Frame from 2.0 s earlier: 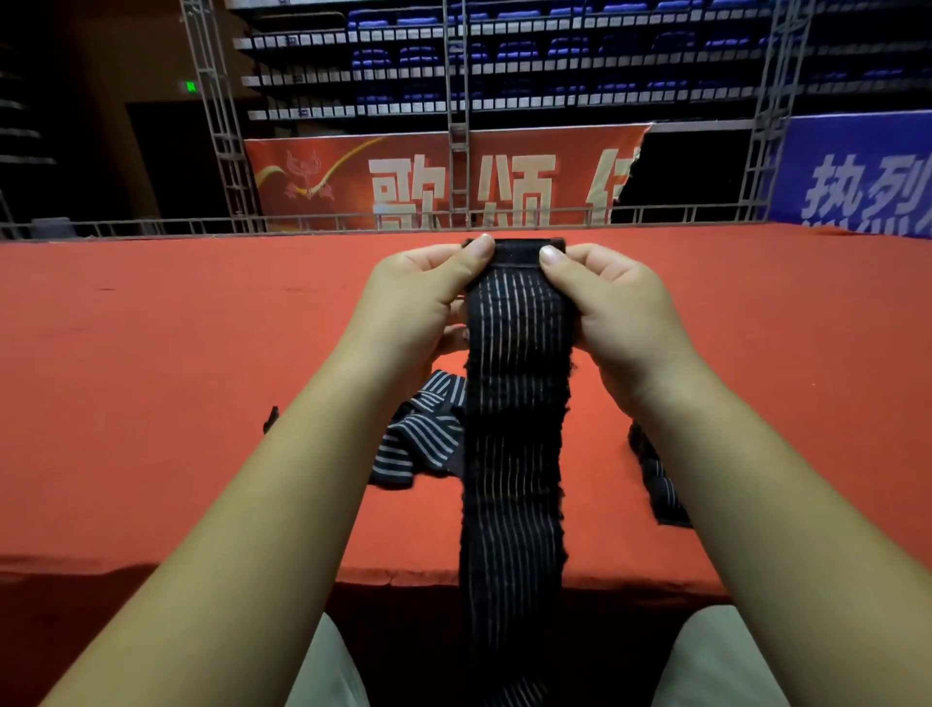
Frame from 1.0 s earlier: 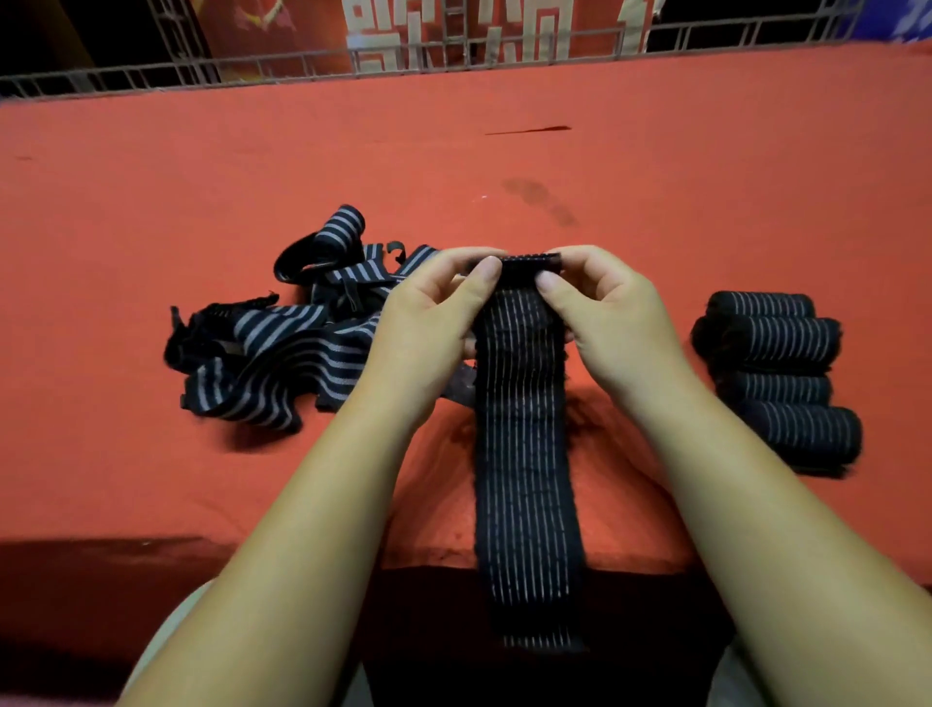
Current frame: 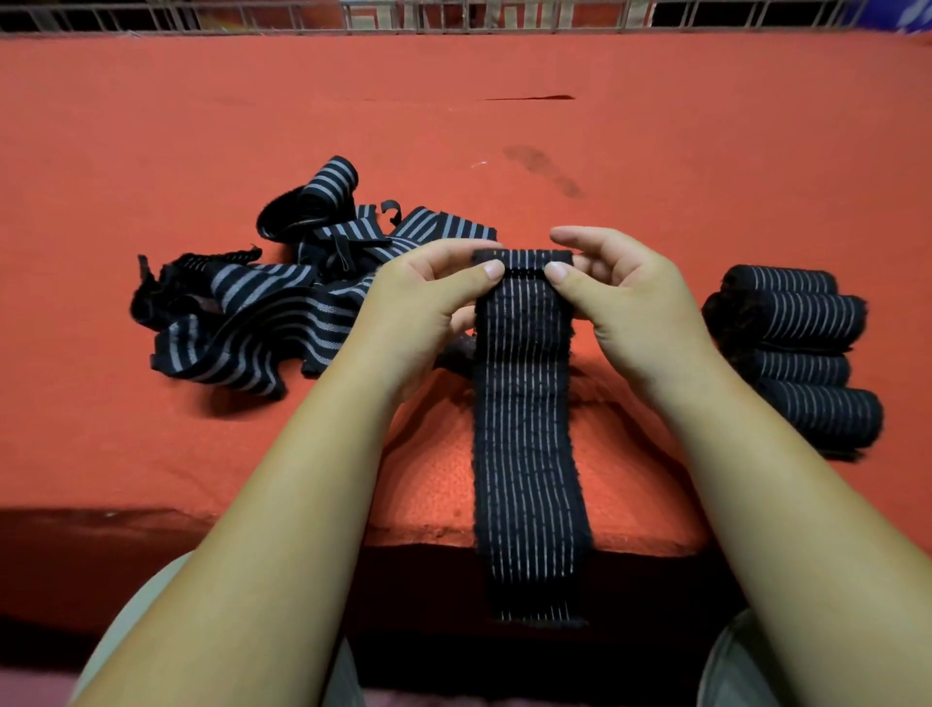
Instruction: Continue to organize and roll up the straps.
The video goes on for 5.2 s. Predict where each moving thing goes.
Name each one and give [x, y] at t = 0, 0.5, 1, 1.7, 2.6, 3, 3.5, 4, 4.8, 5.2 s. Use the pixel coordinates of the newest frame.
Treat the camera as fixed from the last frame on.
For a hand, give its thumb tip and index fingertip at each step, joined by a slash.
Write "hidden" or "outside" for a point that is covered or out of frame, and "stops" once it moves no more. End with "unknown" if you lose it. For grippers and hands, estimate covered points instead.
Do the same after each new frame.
black pinstriped elastic strap: [524, 415] [528, 414] [530, 416] [527, 413] [529, 420] [528, 424] [531, 422] [528, 413] [533, 377] [530, 376]
left hand: [494, 275]/[501, 258] [502, 259]/[515, 263] [501, 278]/[506, 265] [500, 265]/[510, 270] [500, 267]/[513, 289] [504, 284]/[503, 283] [506, 292]/[504, 283] [503, 287]/[505, 278] [498, 284]/[496, 270] [500, 288]/[497, 266]
right hand: [554, 272]/[549, 241] [563, 288]/[551, 265] [559, 287]/[549, 269] [558, 296]/[547, 270] [548, 310]/[541, 284] [553, 289]/[540, 289] [559, 289]/[548, 291] [562, 279]/[544, 271] [566, 300]/[557, 269] [567, 287]/[551, 279]

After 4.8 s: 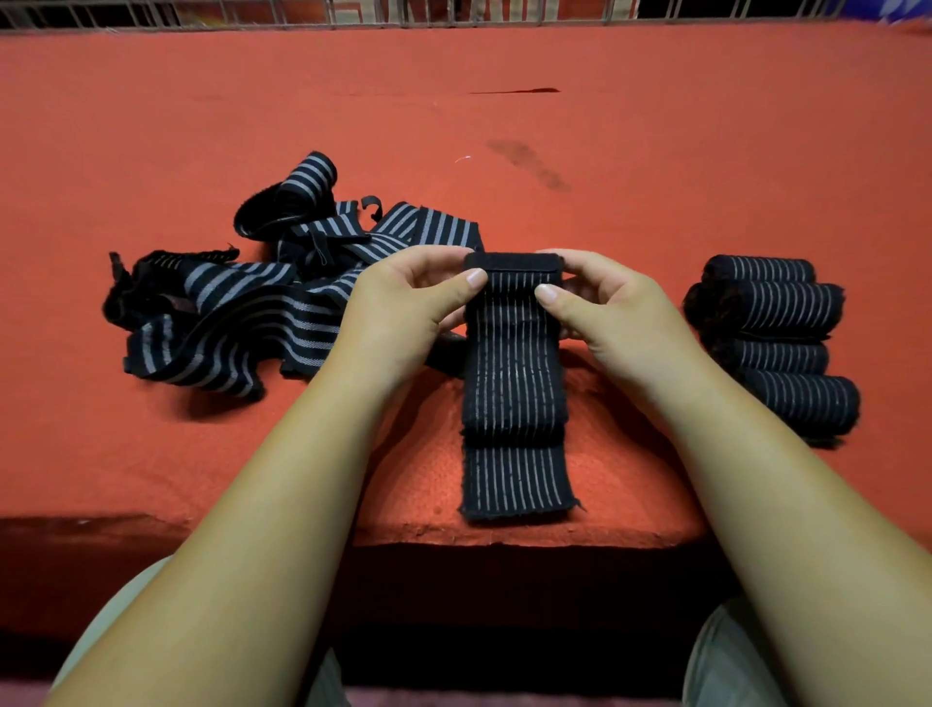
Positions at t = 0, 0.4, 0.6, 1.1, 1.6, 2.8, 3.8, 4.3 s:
black pinstriped elastic strap: [514, 372] [512, 371] [522, 361] [522, 354] [521, 344] [520, 310] [525, 307] [516, 304]
right hand: [546, 294]/[536, 263] [546, 281]/[530, 272] [552, 285]/[538, 260] [557, 271]/[536, 278] [552, 291]/[539, 273] [554, 281]/[542, 272] [552, 289]/[545, 271] [547, 306]/[541, 274]

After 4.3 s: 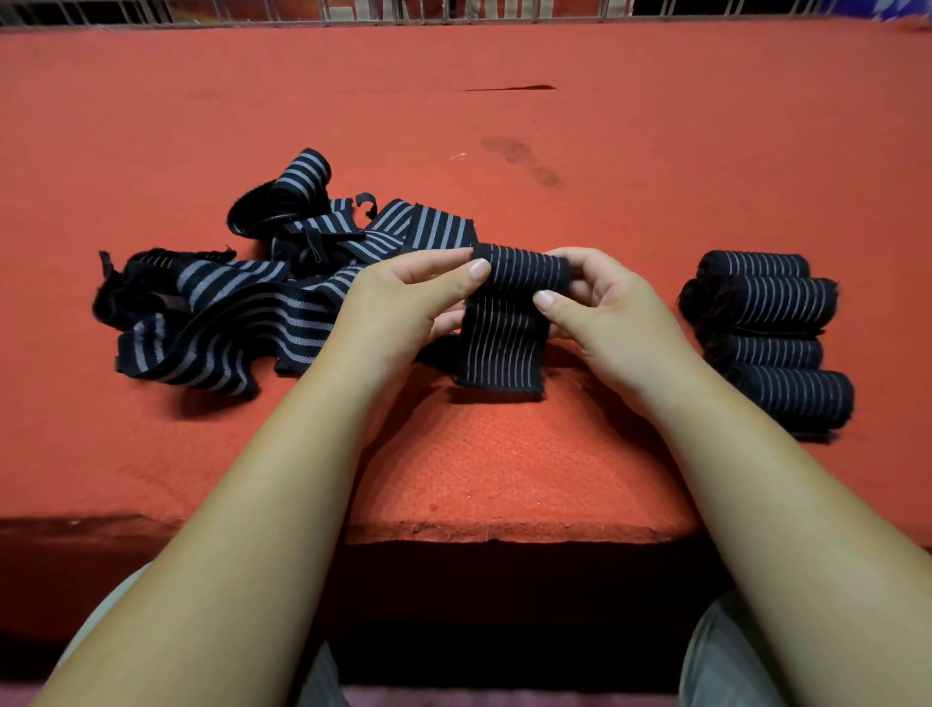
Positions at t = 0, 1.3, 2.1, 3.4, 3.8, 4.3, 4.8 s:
black pinstriped elastic strap: [511, 300] [516, 279] [603, 309] [758, 332] [775, 339] stops
left hand: [481, 272]/[476, 259] [474, 272]/[467, 262] [575, 334]/[565, 298] [716, 362]/[712, 340] [511, 347]/[517, 335] [299, 332]/[307, 319] [224, 329]/[225, 273]
right hand: [543, 302]/[536, 270] [545, 284]/[543, 241] [674, 277]/[652, 271] [864, 305]/[866, 281] [631, 300]/[607, 294] [417, 365]/[401, 370] [390, 372]/[371, 365]

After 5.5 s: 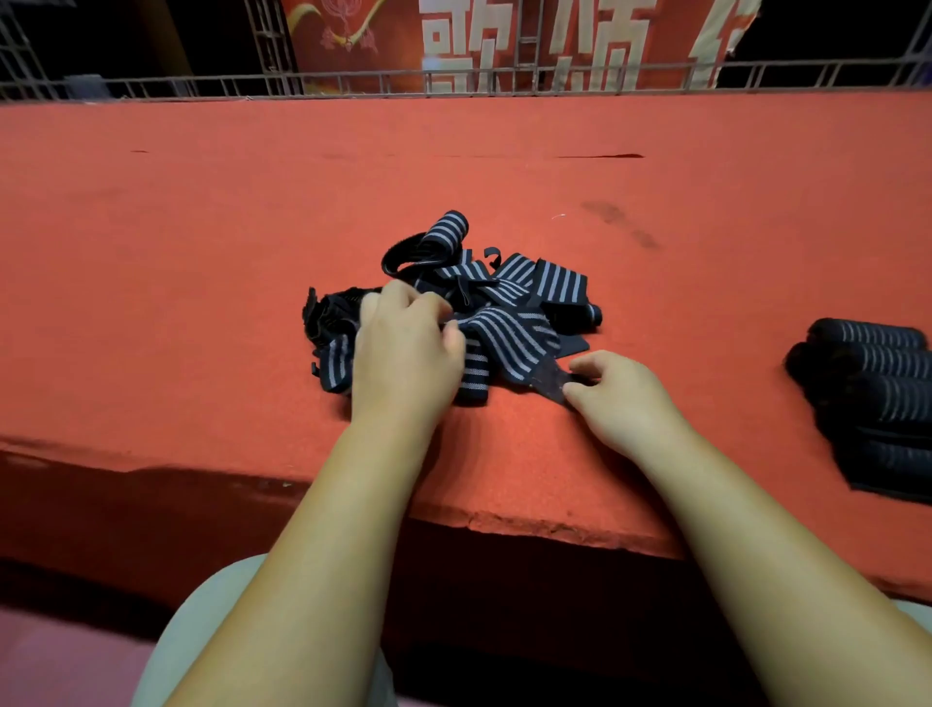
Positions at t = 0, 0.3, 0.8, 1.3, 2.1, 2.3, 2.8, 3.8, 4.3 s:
black wrist wrap with wide gray stripes: [555, 289] [555, 289] [550, 289] [589, 292] [546, 349] [566, 355] [577, 362] [583, 355] [578, 371]
black wrist wrap with wide gray stripes: hidden hidden hidden [528, 269] [528, 269] [528, 269] [504, 279] [529, 353] [529, 353]
gray-striped wrist wrap with worn velcro tab: [498, 344] [511, 364] [504, 362] [497, 353] [458, 371] [465, 368] [445, 357] [460, 345] [450, 354]
left hand: [444, 319]/[442, 315] [528, 304]/[535, 292] [512, 320]/[523, 303] [466, 279]/[493, 264] [435, 324]/[473, 323] [461, 331]/[508, 329] [442, 304]/[457, 279] [464, 315]/[509, 270] [466, 337]/[477, 317]
right hand: [571, 386]/[564, 371] [571, 383]/[557, 380] [582, 334]/[575, 291] [652, 305]/[630, 282] [556, 349]/[557, 360] [573, 277]/[573, 298] [495, 315]/[475, 263] [539, 350]/[576, 363] [512, 353]/[540, 336]

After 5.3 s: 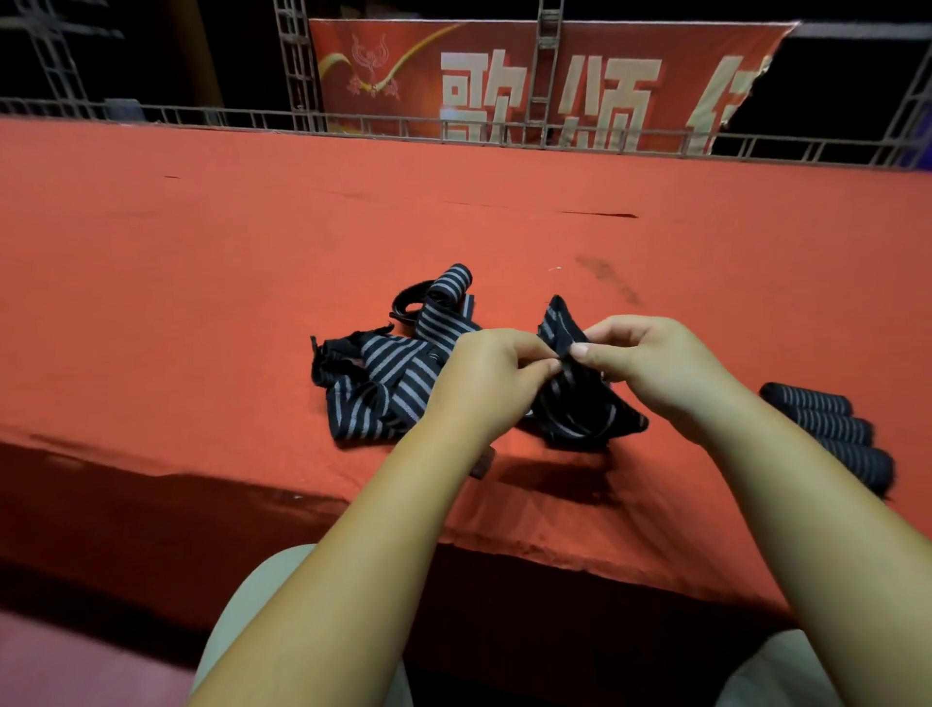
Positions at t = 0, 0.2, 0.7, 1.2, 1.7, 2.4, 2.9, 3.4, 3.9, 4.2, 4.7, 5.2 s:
black wrist wrap with wide gray stripes: [580, 391] [584, 367] [651, 360] [759, 219] [734, 258] [685, 502] [673, 513] [696, 508] [698, 347] [722, 329] [719, 367] [681, 449]
black wrist wrap with wide gray stripes: [521, 393] [521, 393] [521, 393] [521, 393] [521, 393] [551, 427] [556, 433] [555, 398] [552, 395] stops
left hand: [553, 362]/[558, 367] [503, 293]/[507, 315] [632, 239]/[608, 296] [728, 244]/[739, 263] [713, 207]/[717, 251] [567, 427]/[593, 399] [578, 419]/[587, 411] [555, 368]/[551, 359] [677, 382]/[667, 401] [637, 385]/[686, 359] [657, 405]/[671, 402] [658, 467]/[653, 473]
right hand: [574, 350]/[575, 354] [613, 347]/[615, 352] [695, 290]/[682, 286] [862, 88]/[853, 73] [832, 132]/[829, 121] [656, 447]/[660, 448] [658, 490]/[654, 477] [688, 459]/[687, 456] [753, 288]/[750, 293] [836, 224]/[827, 223] [857, 212]/[872, 139] [759, 301]/[762, 247]

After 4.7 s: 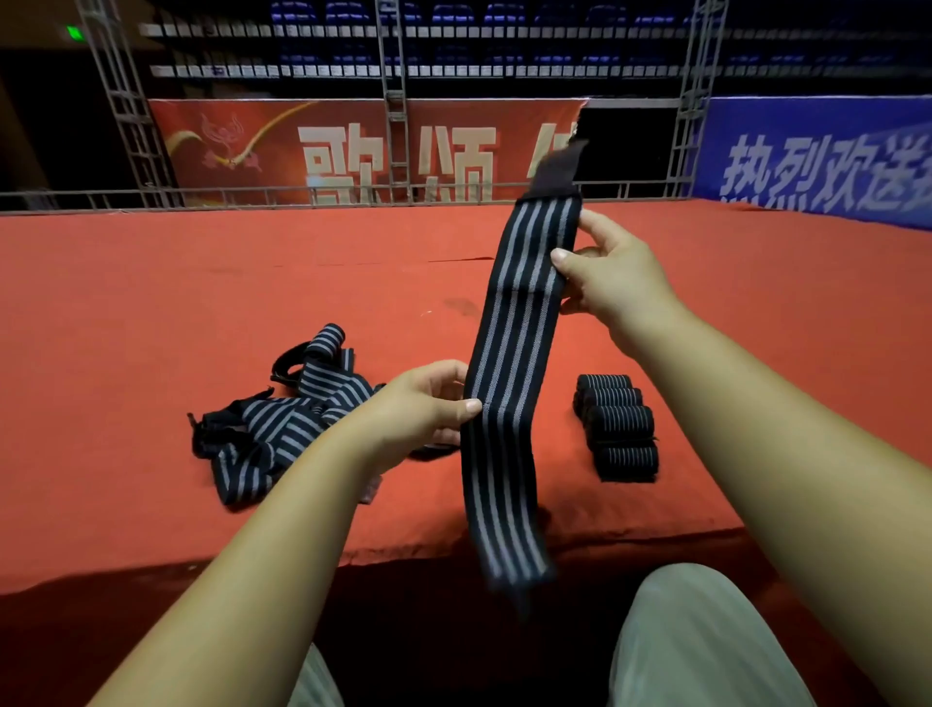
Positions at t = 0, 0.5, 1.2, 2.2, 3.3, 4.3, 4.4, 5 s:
black wrist wrap with wide gray stripes: [510, 372] [510, 434] [519, 477] [495, 482] stops
black pinstriped elastic strap: [220, 427] [220, 427] [220, 427] hidden [222, 435] [258, 341] [270, 324] [324, 354]
left hand: [474, 407]/[485, 403] [493, 454]/[493, 460] [507, 461]/[491, 443] [231, 413]/[241, 420] [199, 430]/[220, 409] [254, 315]/[253, 301] [277, 357]/[276, 333] [245, 332]/[254, 342]
right hand: [559, 260]/[558, 216] [539, 320]/[533, 283] [541, 390]/[539, 394] [351, 403]/[338, 413] [277, 388]/[271, 400] [285, 284]/[270, 280] [297, 266]/[291, 267] [426, 302]/[415, 300]

